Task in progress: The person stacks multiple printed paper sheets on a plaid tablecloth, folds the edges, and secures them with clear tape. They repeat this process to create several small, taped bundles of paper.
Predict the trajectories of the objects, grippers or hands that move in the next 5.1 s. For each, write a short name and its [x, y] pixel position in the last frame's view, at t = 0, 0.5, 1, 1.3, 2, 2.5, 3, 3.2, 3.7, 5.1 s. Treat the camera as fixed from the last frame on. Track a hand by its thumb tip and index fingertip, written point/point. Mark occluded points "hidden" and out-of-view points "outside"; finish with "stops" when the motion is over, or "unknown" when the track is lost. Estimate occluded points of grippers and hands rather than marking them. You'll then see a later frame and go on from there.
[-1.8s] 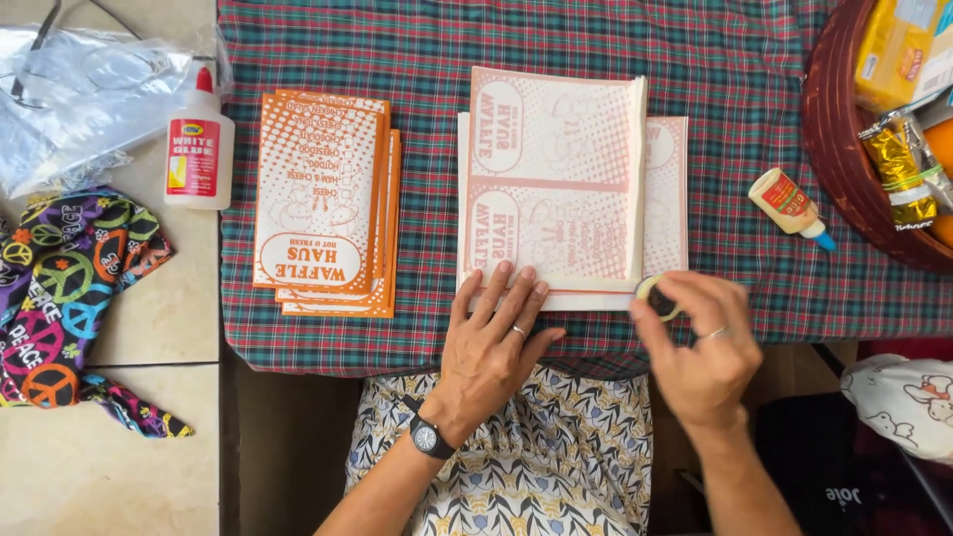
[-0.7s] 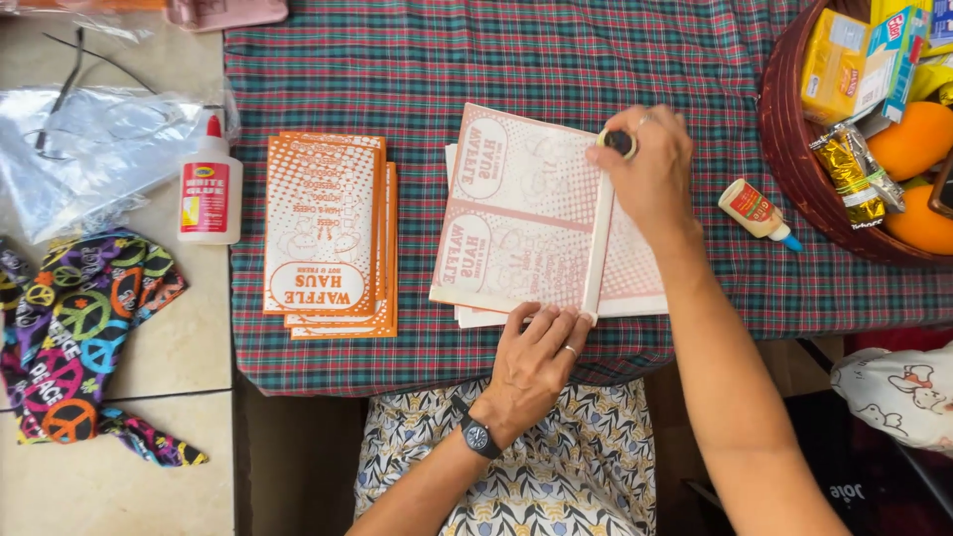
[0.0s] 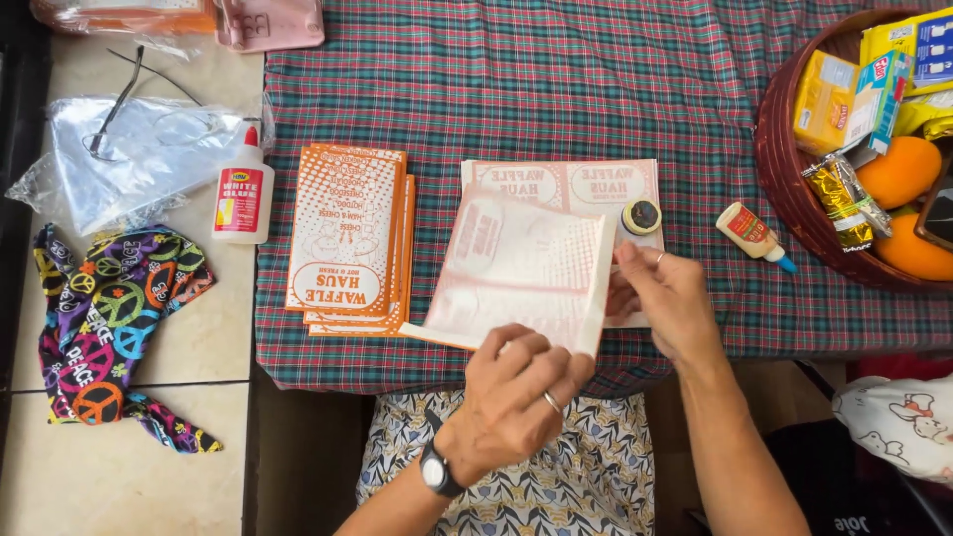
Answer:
orange and white Waffle Haus paper wrapper: [518, 275] [512, 320] [516, 322] [527, 313] [533, 346] [541, 349] [547, 340] [572, 314] [590, 318] [557, 241]
left hand: [562, 361]/[585, 353] [566, 299]/[572, 268] [574, 293]/[577, 280] [547, 274]/[549, 272] [545, 306]/[536, 294] [551, 316]/[543, 304] [556, 311]/[549, 312] [582, 288]/[572, 286] [588, 291]/[570, 289] [524, 316]/[526, 309]
right hand: [620, 252]/[605, 254] [589, 325]/[580, 306] [594, 325]/[579, 309] [599, 344]/[603, 319] [616, 366]/[614, 358] [620, 363]/[619, 357] [614, 358]/[634, 323] [641, 330]/[667, 299] [657, 336]/[679, 319] [594, 312]/[591, 314]

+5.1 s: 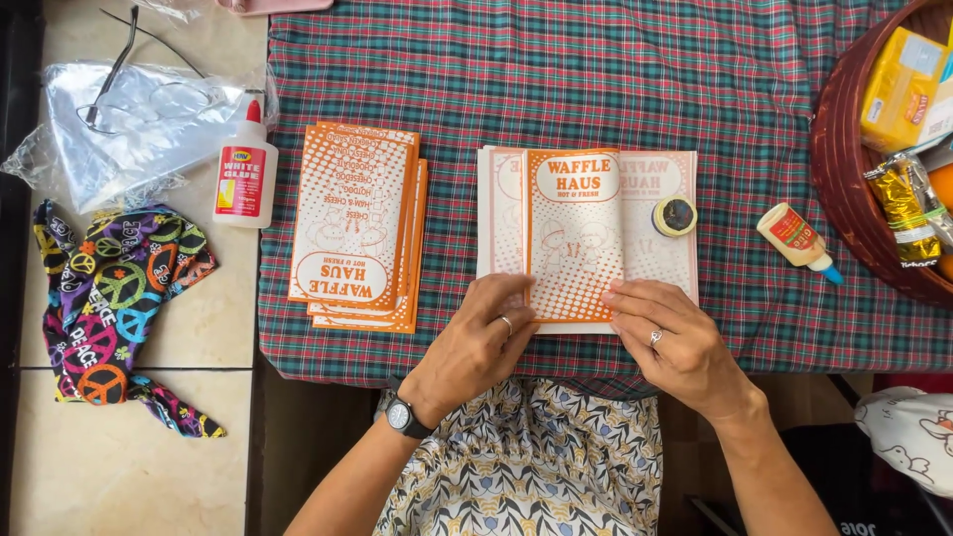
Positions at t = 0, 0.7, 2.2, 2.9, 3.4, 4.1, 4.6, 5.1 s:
small round pale yellow and black jar: [675, 217] [675, 217] [675, 217] [668, 209] [669, 297] [624, 173] [572, 292] [609, 316]
left hand: [534, 317]/[536, 311] [523, 240]/[514, 201] [544, 303]/[530, 225] [538, 305]/[515, 251] [539, 308]/[520, 241] [546, 310]/[568, 259] [550, 318]/[534, 226] [553, 321]/[536, 229]
right hand: [610, 318]/[606, 319] [607, 318]/[603, 319] [605, 312]/[594, 308] [657, 225]/[673, 219] [642, 305]/[657, 275] [594, 182]/[613, 150] [556, 300]/[564, 273] [594, 322]/[608, 293]

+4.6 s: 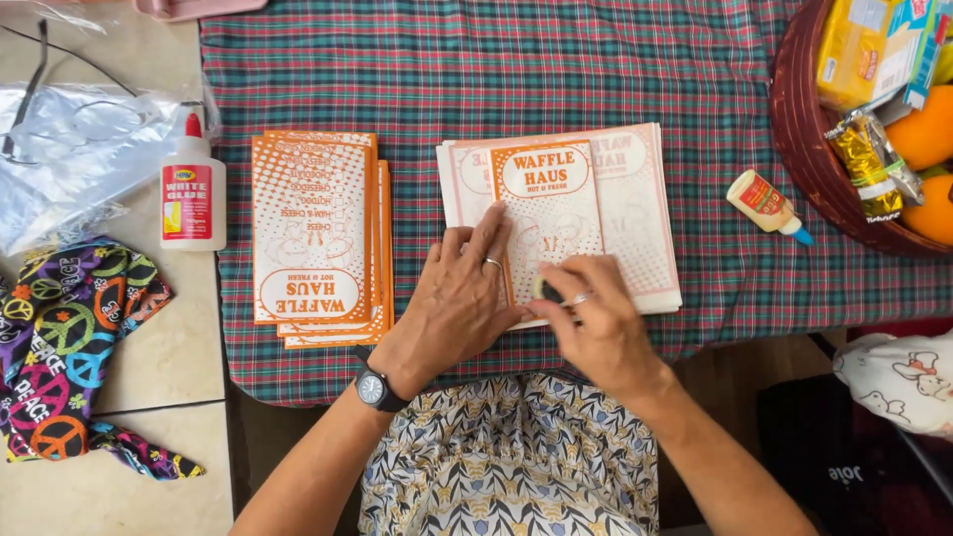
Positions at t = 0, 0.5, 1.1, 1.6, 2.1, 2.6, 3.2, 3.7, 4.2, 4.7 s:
orange and white Waffle Haus paper wrapper: [549, 226] [553, 232] [556, 236] [562, 236] [565, 233] [559, 234] [540, 270] [536, 295] [548, 309] [482, 273]
small round pale yellow and black jar: [552, 289] [591, 309] [641, 333] [650, 296] [599, 170] [583, 312] [678, 285] [684, 291] [691, 307] hidden
left hand: [533, 317]/[507, 224] [536, 319]/[510, 226] [541, 324]/[512, 229] [542, 324]/[515, 232] [552, 323]/[521, 232] [550, 312]/[513, 228] [547, 395]/[531, 341] [558, 366]/[543, 376] [617, 374]/[610, 368] [393, 307]/[403, 272]
right hand: [537, 297]/[543, 270] [577, 316]/[588, 286] [620, 340]/[635, 306] [625, 304]/[637, 273] [587, 185]/[594, 148] [573, 320]/[576, 285] [663, 289]/[671, 267] [673, 289]/[692, 265] [642, 336]/[634, 326] [636, 280]/[648, 222]

